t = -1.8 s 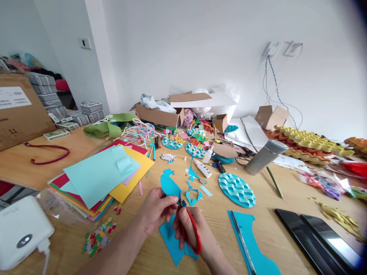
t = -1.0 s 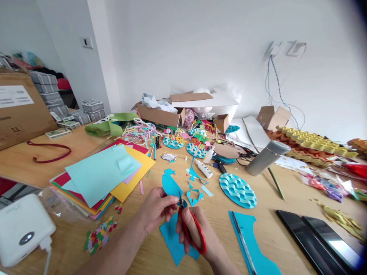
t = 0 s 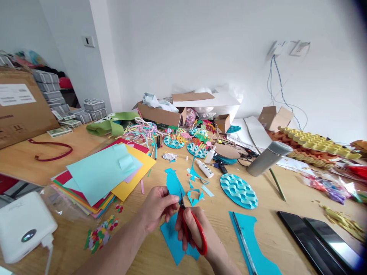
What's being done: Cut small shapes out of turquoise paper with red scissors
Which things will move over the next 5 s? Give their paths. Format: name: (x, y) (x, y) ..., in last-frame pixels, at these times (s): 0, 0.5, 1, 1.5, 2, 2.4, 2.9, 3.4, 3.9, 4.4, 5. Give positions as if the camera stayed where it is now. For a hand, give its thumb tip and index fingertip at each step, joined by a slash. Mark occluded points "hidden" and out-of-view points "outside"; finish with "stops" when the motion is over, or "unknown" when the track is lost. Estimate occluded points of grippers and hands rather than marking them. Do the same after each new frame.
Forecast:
right hand: (184, 206)/(177, 230) (184, 206)/(179, 234) (182, 205)/(178, 230) (183, 209)/(178, 232) (181, 209)/(181, 234) (181, 210)/(180, 233) (181, 208)/(182, 235) stops

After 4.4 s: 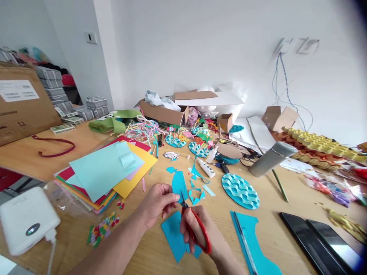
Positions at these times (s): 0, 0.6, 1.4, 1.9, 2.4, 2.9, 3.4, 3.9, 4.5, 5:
small turquoise paper piece: (179, 186) (180, 187) (180, 188) (180, 188) (181, 189) (181, 188) (182, 187) (179, 193) (182, 199) (181, 197)
right hand: (184, 207)/(183, 234) (185, 207)/(182, 235) (184, 209)/(182, 234) (184, 208)/(184, 235) (184, 210)/(182, 236) (184, 208)/(184, 235) (187, 207)/(182, 233) (194, 201)/(185, 230) (192, 203)/(185, 234) (191, 206)/(182, 236)

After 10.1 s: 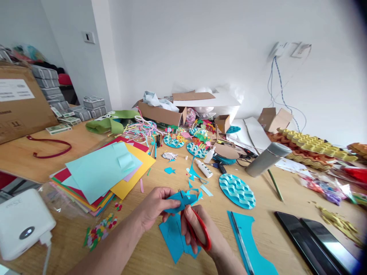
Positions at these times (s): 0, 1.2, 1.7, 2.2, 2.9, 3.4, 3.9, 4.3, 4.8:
small turquoise paper piece: (181, 200) (174, 192) stops
left hand: (183, 202)/(180, 204) (179, 194)/(174, 197) (179, 196)/(174, 202) stops
right hand: (184, 204)/(184, 236) (182, 203)/(179, 229) unknown

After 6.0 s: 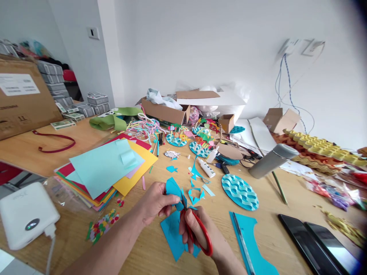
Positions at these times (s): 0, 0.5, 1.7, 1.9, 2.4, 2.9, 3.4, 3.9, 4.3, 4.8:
small turquoise paper piece: (175, 191) (175, 191) (175, 191) (176, 191) (176, 191) (176, 192) (176, 192) (177, 194) (180, 197) (182, 199)
left hand: (181, 198)/(174, 202) (181, 198)/(174, 202) (181, 198)/(174, 202) (181, 199)/(174, 203) (180, 195)/(174, 199) (180, 195)/(175, 200) (180, 195)/(174, 200) (181, 191)/(173, 195) (183, 196)/(179, 195) (186, 194)/(181, 200)
right hand: (184, 210)/(182, 232) (185, 211)/(182, 234) (184, 209)/(182, 233) (184, 211)/(184, 229) (183, 209)/(185, 236) (189, 205)/(184, 237) (187, 208)/(185, 239) (188, 208)/(183, 236) (192, 203)/(183, 235) (189, 205)/(185, 237)

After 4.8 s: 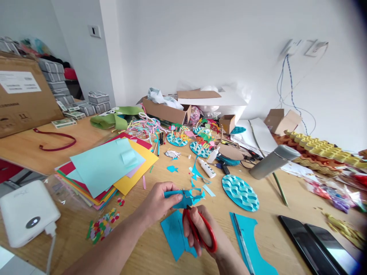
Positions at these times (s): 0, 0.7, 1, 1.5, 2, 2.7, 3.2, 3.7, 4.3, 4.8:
left hand: (187, 194)/(181, 200) (186, 198)/(178, 202) (186, 197)/(179, 202) (186, 197)/(179, 202) (186, 197)/(180, 202) (186, 198)/(178, 204) (184, 199)/(177, 204) (182, 188)/(179, 195) (186, 193)/(180, 199) (185, 195)/(177, 201)
right hand: (190, 205)/(185, 237) (189, 207)/(187, 241) (188, 207)/(187, 240) (188, 206)/(186, 241) (187, 207)/(187, 240) (186, 209)/(186, 238) (187, 211)/(189, 240) (189, 206)/(186, 235) (186, 203)/(183, 230) (186, 203)/(182, 230)

